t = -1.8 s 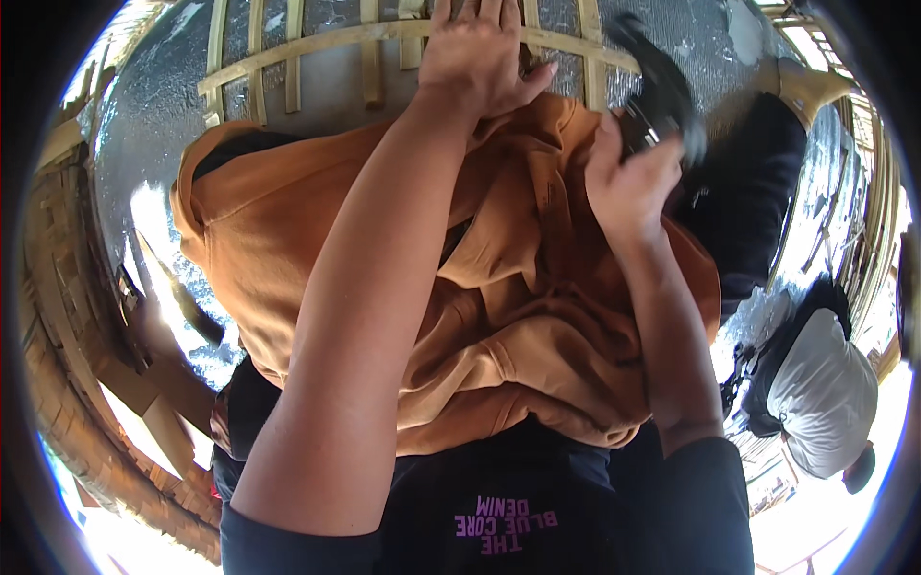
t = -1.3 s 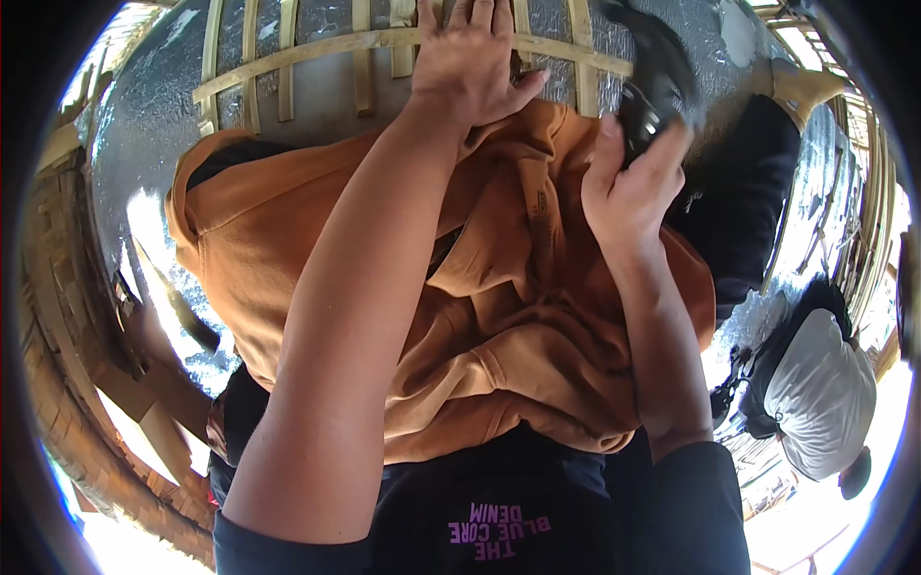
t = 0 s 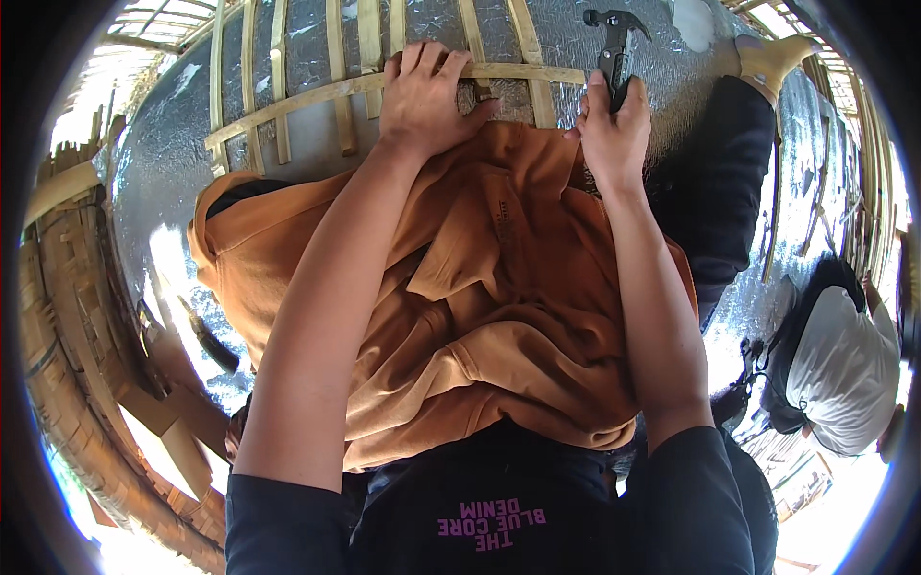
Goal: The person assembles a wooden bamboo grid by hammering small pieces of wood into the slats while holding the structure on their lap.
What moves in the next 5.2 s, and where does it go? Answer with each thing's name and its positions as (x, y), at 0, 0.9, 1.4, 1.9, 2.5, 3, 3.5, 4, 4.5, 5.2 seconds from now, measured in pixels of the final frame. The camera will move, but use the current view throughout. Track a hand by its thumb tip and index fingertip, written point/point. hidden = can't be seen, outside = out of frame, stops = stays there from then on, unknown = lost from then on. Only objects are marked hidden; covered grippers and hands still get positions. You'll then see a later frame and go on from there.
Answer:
black claw hammer: (614, 60) (589, 62) (583, 69) (574, 82) (545, 105) (536, 104) (536, 106) (534, 107) (526, 109) (535, 103)
left hand: (492, 101)/(466, 58) (495, 101)/(466, 44) (499, 103)/(460, 46) (500, 104)/(451, 37) (502, 104)/(459, 40) (502, 104)/(463, 42) stops
right hand: (589, 74)/(597, 94) (565, 84)/(580, 99) (565, 92)/(578, 100) (561, 112)/(577, 107) (542, 133)/(559, 99) (534, 132)/(550, 97) (534, 138)/(552, 102) (535, 143)/(554, 110) stops

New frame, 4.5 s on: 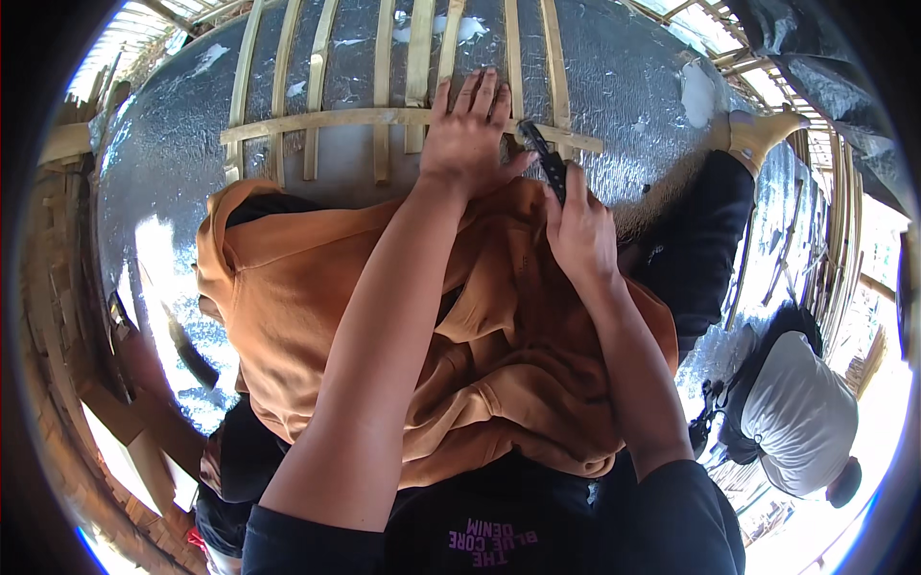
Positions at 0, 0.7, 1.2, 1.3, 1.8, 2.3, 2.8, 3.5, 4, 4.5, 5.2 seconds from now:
black claw hammer: (550, 161) (557, 156) (548, 159) (571, 164) (583, 161) (581, 151) (555, 162) (549, 164) (600, 154) (555, 162) (558, 161)
right hand: (552, 190)/(572, 166) (551, 189)/(572, 168) (548, 188)/(570, 168) (552, 188)/(577, 165) (553, 189)/(582, 165) (560, 180)/(584, 168) (552, 188)/(573, 172) (543, 193)/(565, 173) (576, 183)/(600, 167) (551, 188)/(572, 174) (544, 190)/(570, 173)

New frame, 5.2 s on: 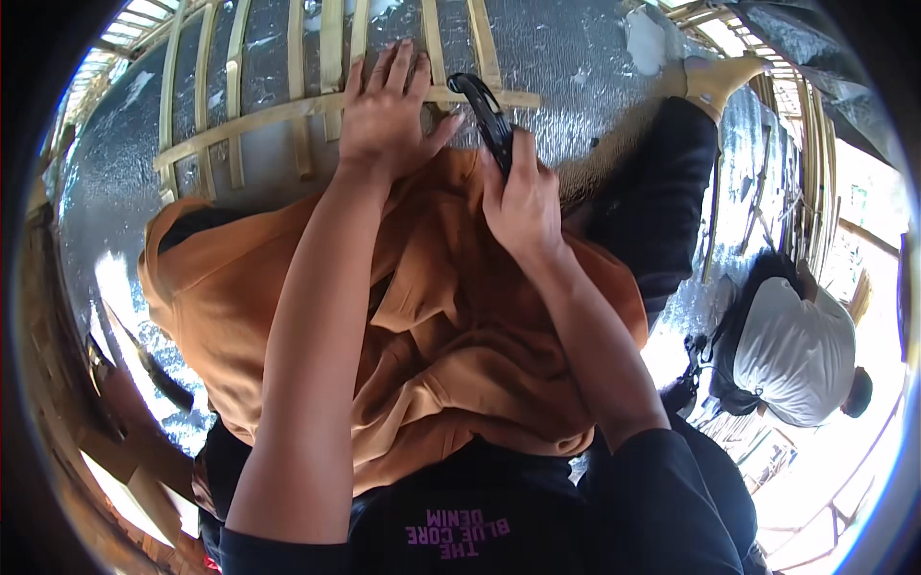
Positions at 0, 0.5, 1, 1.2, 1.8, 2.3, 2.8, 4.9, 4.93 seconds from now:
black claw hammer: (492, 121) (510, 124) (574, 112) (585, 97) (586, 88) (579, 84) (575, 85) (567, 85) (567, 85)
left hand: (454, 115)/(427, 57) (451, 110)/(429, 50) (456, 109)/(430, 51) (455, 107)/(427, 49) (446, 114)/(463, 67) (441, 111)/(455, 65) (440, 109)/(429, 53) stops
right hand: (480, 154)/(507, 132) (488, 153)/(514, 127) (534, 136)/(564, 132) (560, 109)/(564, 129) (559, 93)/(558, 108) (551, 88)/(553, 106) (549, 91)/(549, 107) stops

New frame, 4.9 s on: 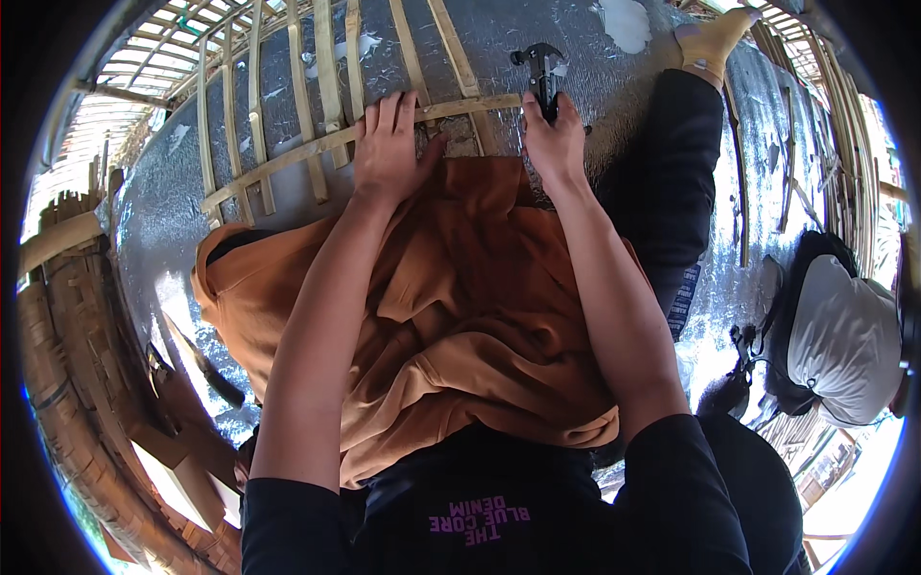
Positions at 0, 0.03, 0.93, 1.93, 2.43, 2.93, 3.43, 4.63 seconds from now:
black claw hammer: (544, 86) (544, 86) (546, 116) (547, 131) stops
right hand: (525, 99)/(534, 113) (525, 99)/(534, 113) (532, 125)/(557, 144) (685, 31)/(716, 14) (678, 42)/(705, 45) (677, 34)/(707, 27) (674, 32)/(703, 18) (664, 31)/(692, 18)

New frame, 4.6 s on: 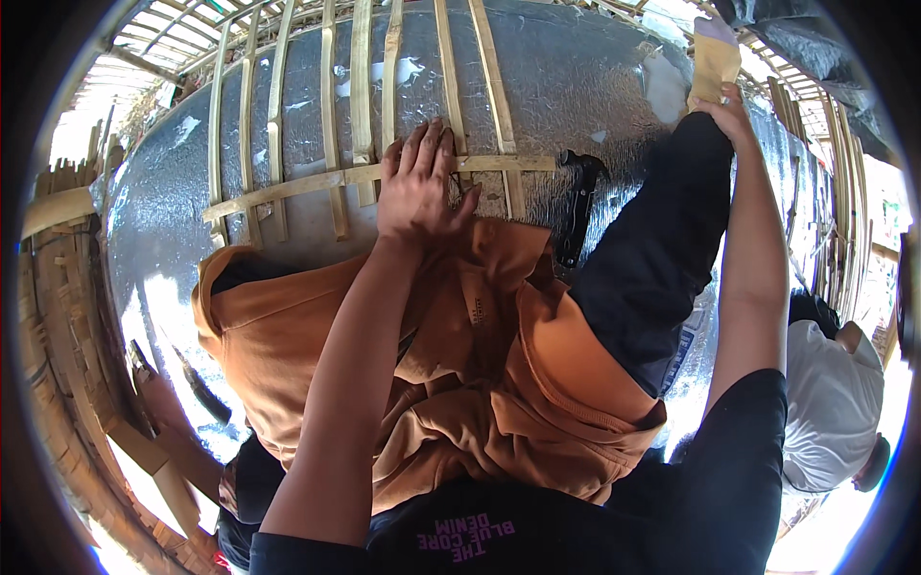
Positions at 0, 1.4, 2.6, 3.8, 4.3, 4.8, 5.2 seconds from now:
right hand: (691, 96)/(720, 85) (726, 97)/(723, 110) (646, 330)/(665, 332) (674, 332)/(690, 329) (593, 257)/(618, 214) (565, 231)/(599, 210) (579, 210)/(603, 194)

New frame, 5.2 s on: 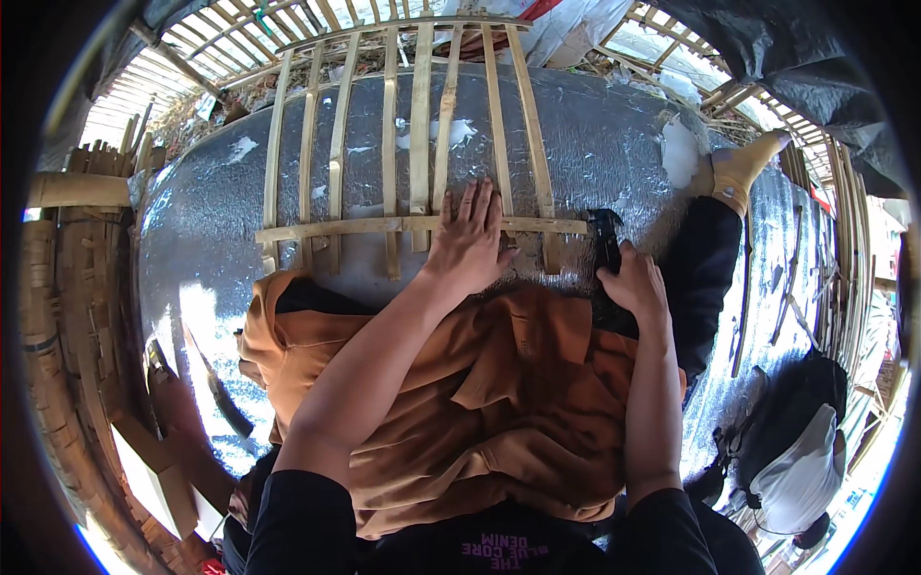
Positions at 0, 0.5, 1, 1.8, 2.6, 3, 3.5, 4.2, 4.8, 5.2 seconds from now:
black claw hammer: (606, 247) (609, 233) (552, 250) (544, 252) (549, 252) (544, 249) (559, 261) (577, 258) (579, 261) (562, 258)
right hand: (602, 270)/(623, 255) (599, 256)/(607, 252) (550, 271)/(564, 252) (547, 273)/(561, 254) (549, 272)/(564, 254) (549, 273)/(565, 253) (552, 269)/(568, 254) stops

